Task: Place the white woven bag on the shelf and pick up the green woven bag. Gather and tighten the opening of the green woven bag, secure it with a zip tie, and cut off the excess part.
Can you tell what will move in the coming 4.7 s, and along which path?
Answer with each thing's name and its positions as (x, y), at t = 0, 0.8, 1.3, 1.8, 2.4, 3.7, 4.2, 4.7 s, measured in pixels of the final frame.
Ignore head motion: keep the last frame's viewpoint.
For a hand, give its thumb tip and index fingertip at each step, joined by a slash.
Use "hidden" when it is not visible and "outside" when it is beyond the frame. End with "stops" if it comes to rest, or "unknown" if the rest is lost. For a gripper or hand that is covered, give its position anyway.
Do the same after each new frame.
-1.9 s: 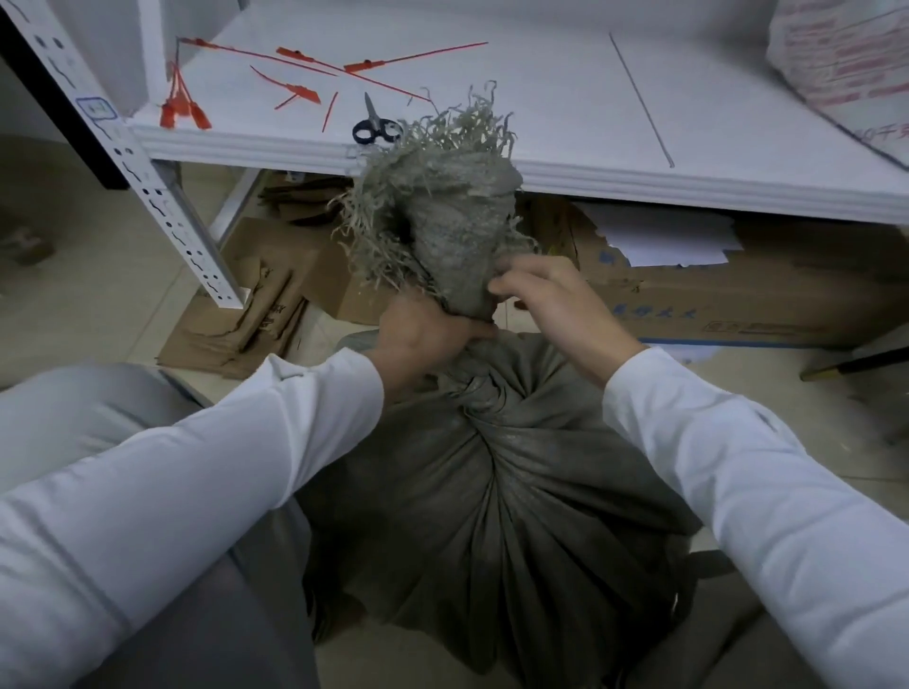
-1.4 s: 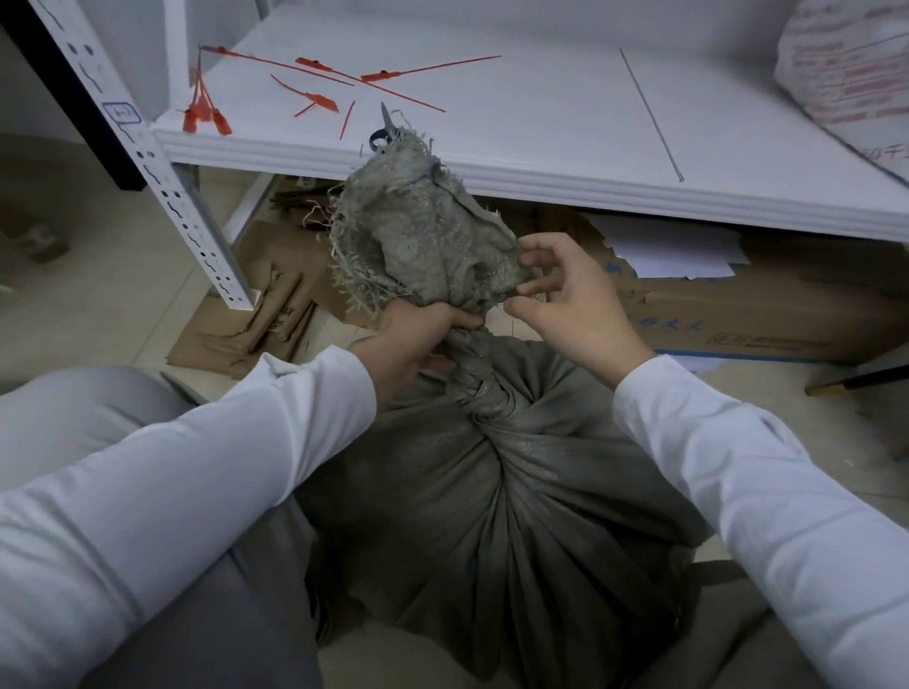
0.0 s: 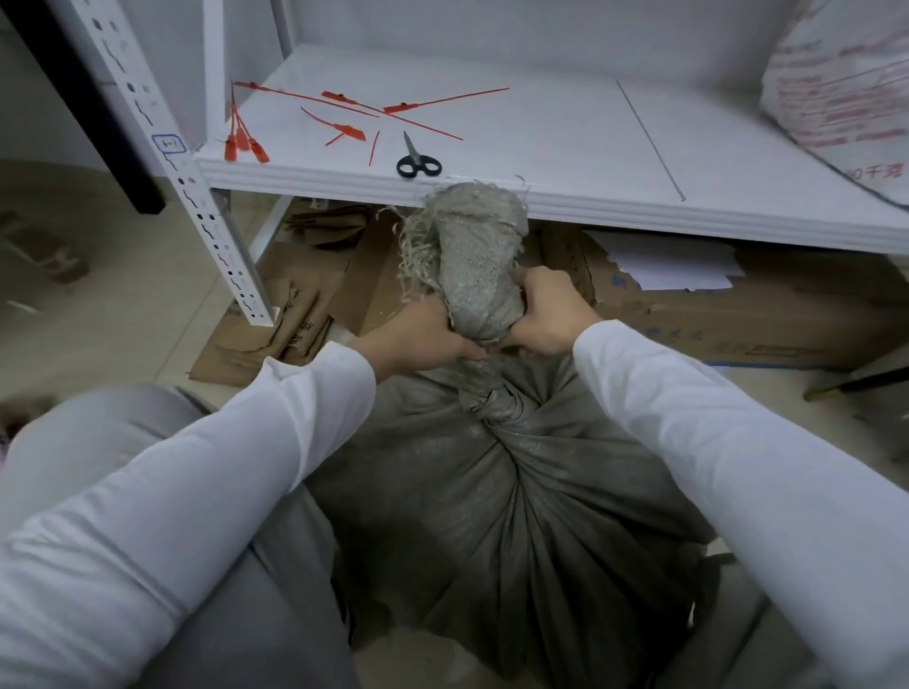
green woven bag: (514, 476) (494, 501) (508, 483) (500, 495) (510, 491) (495, 458) (467, 410) (472, 386)
left hand: (497, 357)/(482, 314) (433, 411)/(452, 319) (430, 336)/(453, 333) (477, 385)/(456, 321) (453, 381)/(455, 365) (438, 350)/(423, 335) (443, 339)/(421, 300) (443, 324)/(422, 313)
right hand: (483, 347)/(489, 312) (438, 353)/(426, 339) (494, 369)/(488, 313) (456, 378)/(456, 349) (476, 397)/(476, 349) (437, 222)/(425, 216) (413, 159)/(427, 162) (438, 141)/(438, 141)

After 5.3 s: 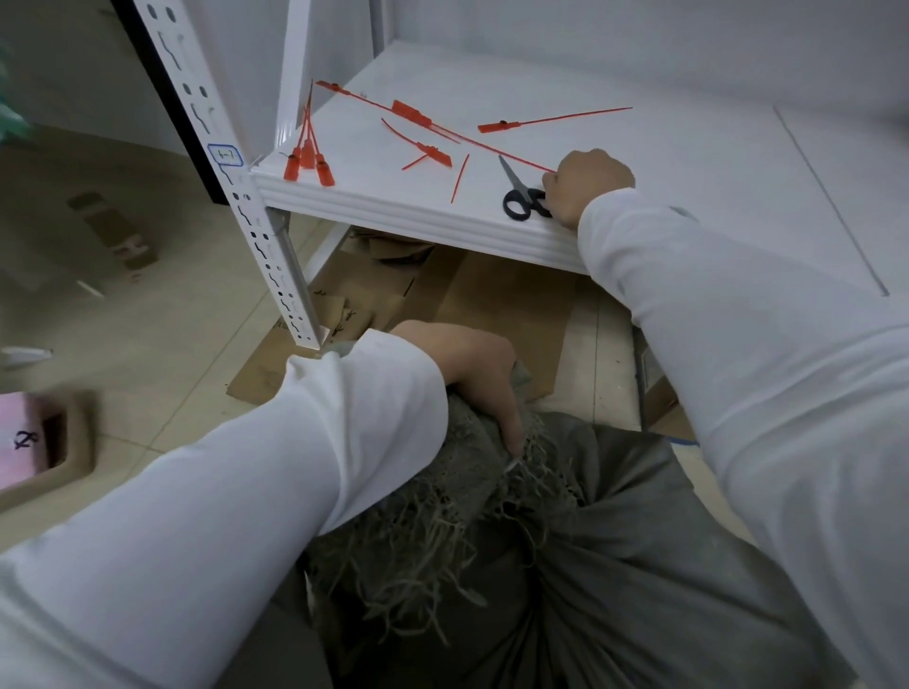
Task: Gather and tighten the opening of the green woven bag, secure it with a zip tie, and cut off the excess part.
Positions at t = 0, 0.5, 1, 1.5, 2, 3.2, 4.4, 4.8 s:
green woven bag: (554, 547) (548, 547) (547, 538) (567, 573) (588, 684) outside stops
red zip tie: (469, 139) (454, 136) (450, 139) (479, 86) (501, 253) (669, 496) hidden hidden
left hand: (527, 450)/(494, 419) (528, 451)/(492, 423) (521, 446)/(487, 418) (520, 466)/(504, 412) (534, 507)/(532, 448) (581, 491)/(635, 507) (596, 485)/(646, 494) (617, 487)/(667, 468)
right hand: (559, 171)/(573, 194) (538, 169)/(539, 179) (544, 173)/(539, 159) (598, 158)/(582, 146) (634, 324)/(639, 332) (721, 499)/(695, 484) (610, 576)/(607, 513) (606, 525)/(632, 516)

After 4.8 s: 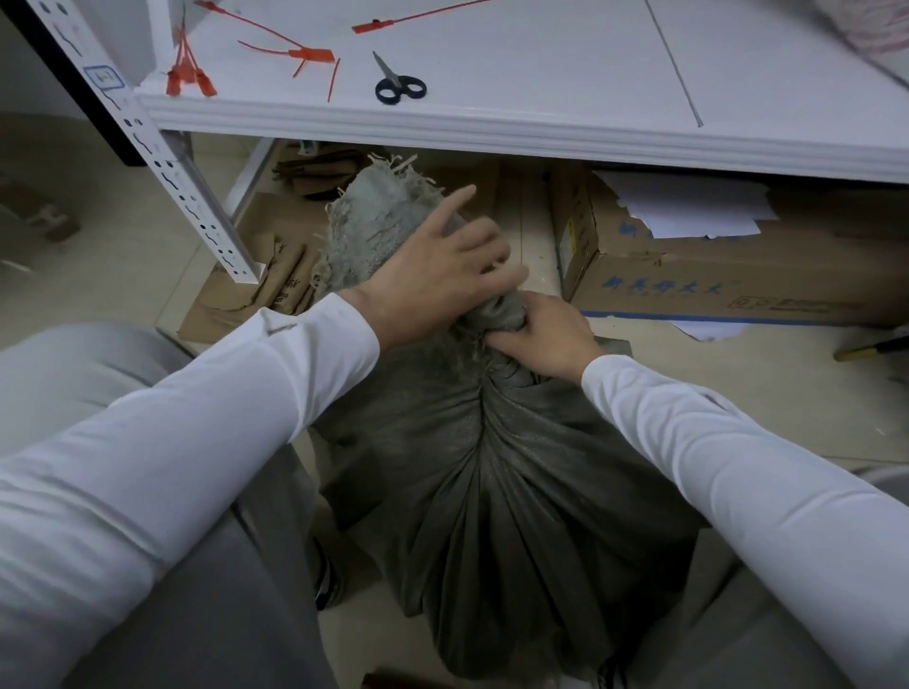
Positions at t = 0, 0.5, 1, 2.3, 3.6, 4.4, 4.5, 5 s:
green woven bag: (500, 448) (503, 442) (504, 443) (506, 456) (505, 454) (506, 458) (506, 455) (496, 411)
red zip tie: hidden (396, 328) hidden (470, 407) hidden hidden hidden hidden
left hand: (469, 285)/(507, 266) (418, 278)/(331, 290) (461, 284)/(459, 295) (525, 312)/(499, 363) (533, 309)/(498, 325) (524, 285)/(492, 311) (510, 279)/(496, 311) (493, 227)/(460, 242)
right hand: (480, 331)/(502, 323) (492, 313)/(512, 317) (496, 322)/(513, 326) (495, 325)/(508, 323) (488, 317)/(495, 322) (478, 357)/(497, 318) (480, 346)/(495, 311) (481, 284)/(491, 253)

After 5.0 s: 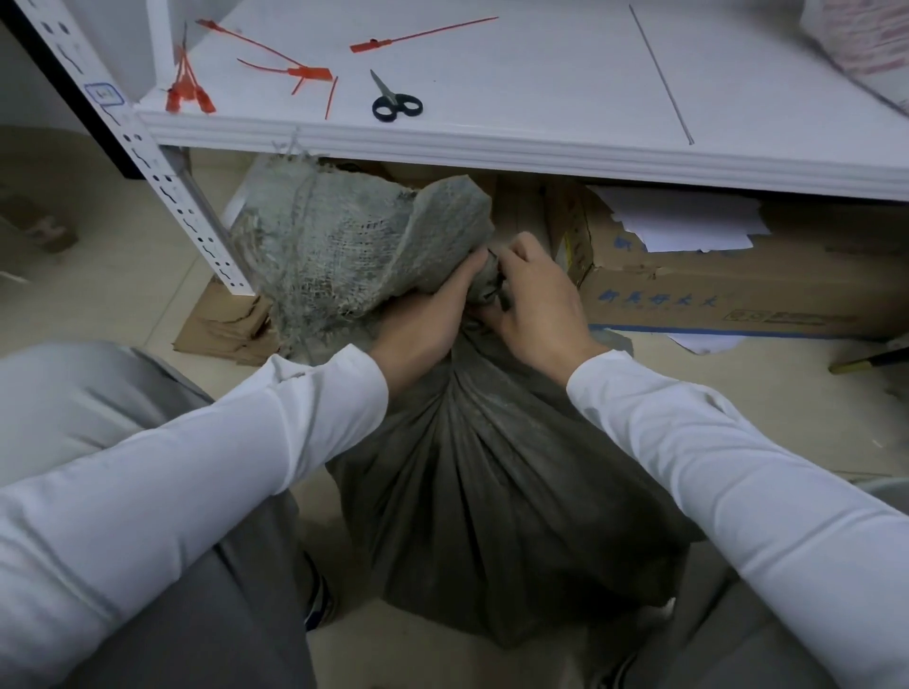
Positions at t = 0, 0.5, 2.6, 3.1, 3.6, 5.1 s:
green woven bag: (490, 426) (489, 444) (500, 442) (501, 441) (504, 455) (504, 451)
left hand: (487, 243)/(454, 257) (512, 286)/(478, 266) unknown
right hand: (476, 298)/(485, 268) (507, 327)/(503, 321) (472, 328)/(467, 293) (466, 312)/(468, 287) (463, 310)/(488, 302) (533, 323)/(535, 328)

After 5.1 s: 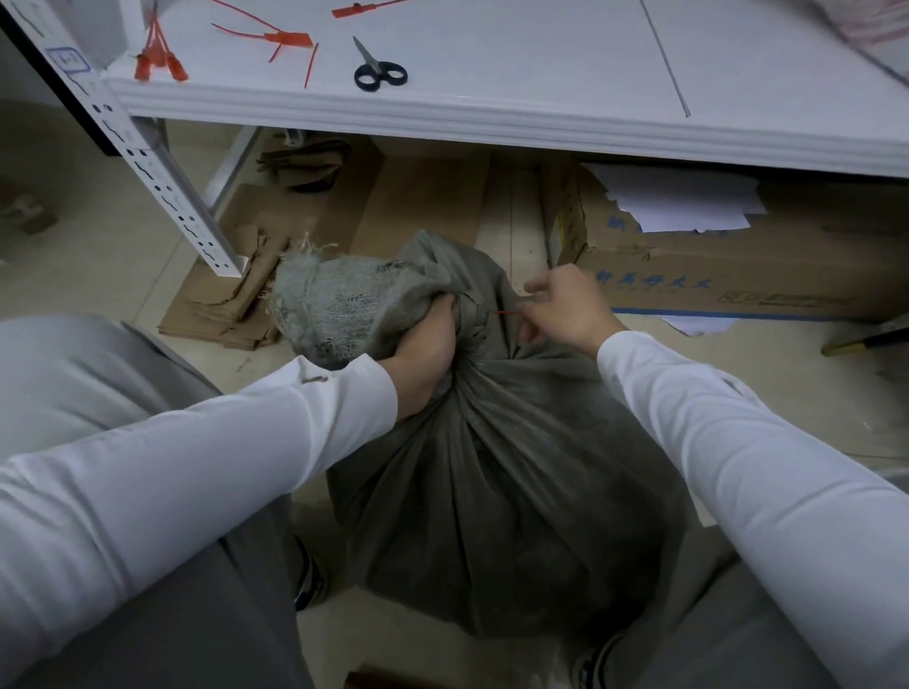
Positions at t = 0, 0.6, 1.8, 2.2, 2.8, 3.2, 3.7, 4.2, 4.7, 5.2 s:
red zip tie: (504, 313) (507, 339) (474, 366) (491, 378) (503, 388) (499, 384) (506, 384) (505, 383) (498, 375) (490, 382)
left hand: (452, 288)/(458, 317) (443, 280)/(465, 331) (451, 286)/(469, 355) (450, 277)/(469, 370) (495, 334)/(526, 285) (451, 357)/(467, 355) (482, 382)/(470, 373) (497, 380)/(483, 367) (497, 373)/(489, 364) (488, 377)/(463, 368)
right hand: (521, 304)/(524, 309) (514, 339)/(522, 346) (470, 360)/(466, 363) (486, 369)/(486, 371) (484, 364)/(489, 349) (492, 374)/(496, 378) (497, 375)/(502, 378) (493, 373)/(493, 374) (488, 356)/(492, 361) (492, 358)/(483, 344)

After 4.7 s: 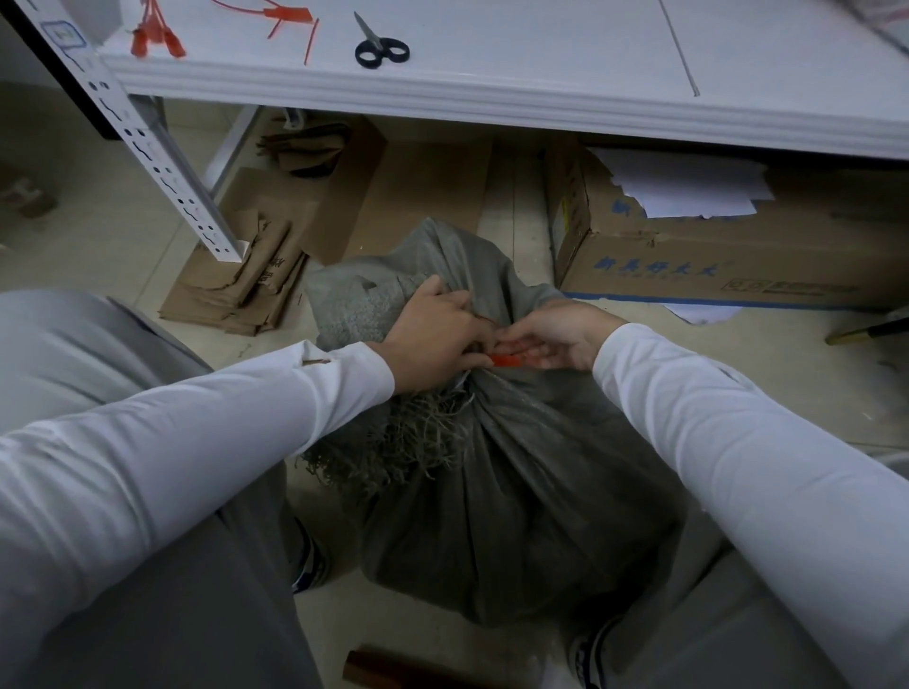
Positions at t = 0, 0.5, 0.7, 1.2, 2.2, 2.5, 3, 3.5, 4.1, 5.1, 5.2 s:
red zip tie: (500, 358) (492, 365) (492, 375) (470, 349) (484, 353) (484, 355) (482, 357) (483, 356) (483, 349) stops
left hand: (499, 356)/(491, 347) (490, 360)/(465, 351) (487, 365)/(465, 354) (472, 347)/(445, 352) (477, 354)/(468, 349) (462, 367)/(451, 359) (465, 367)/(457, 361) (467, 355)/(448, 352) (469, 350)/(454, 352) (474, 344)/(461, 346) (474, 344)/(460, 345)
right hand: (490, 339)/(494, 344) (494, 341)/(486, 327) (495, 355)/(502, 356) (471, 347)/(468, 348) (476, 319)/(473, 320) (477, 314)/(473, 319) (476, 316)/(475, 321) (470, 321)/(470, 329) (472, 310)/(474, 317) (471, 303)/(472, 307) (471, 305)/(472, 308)

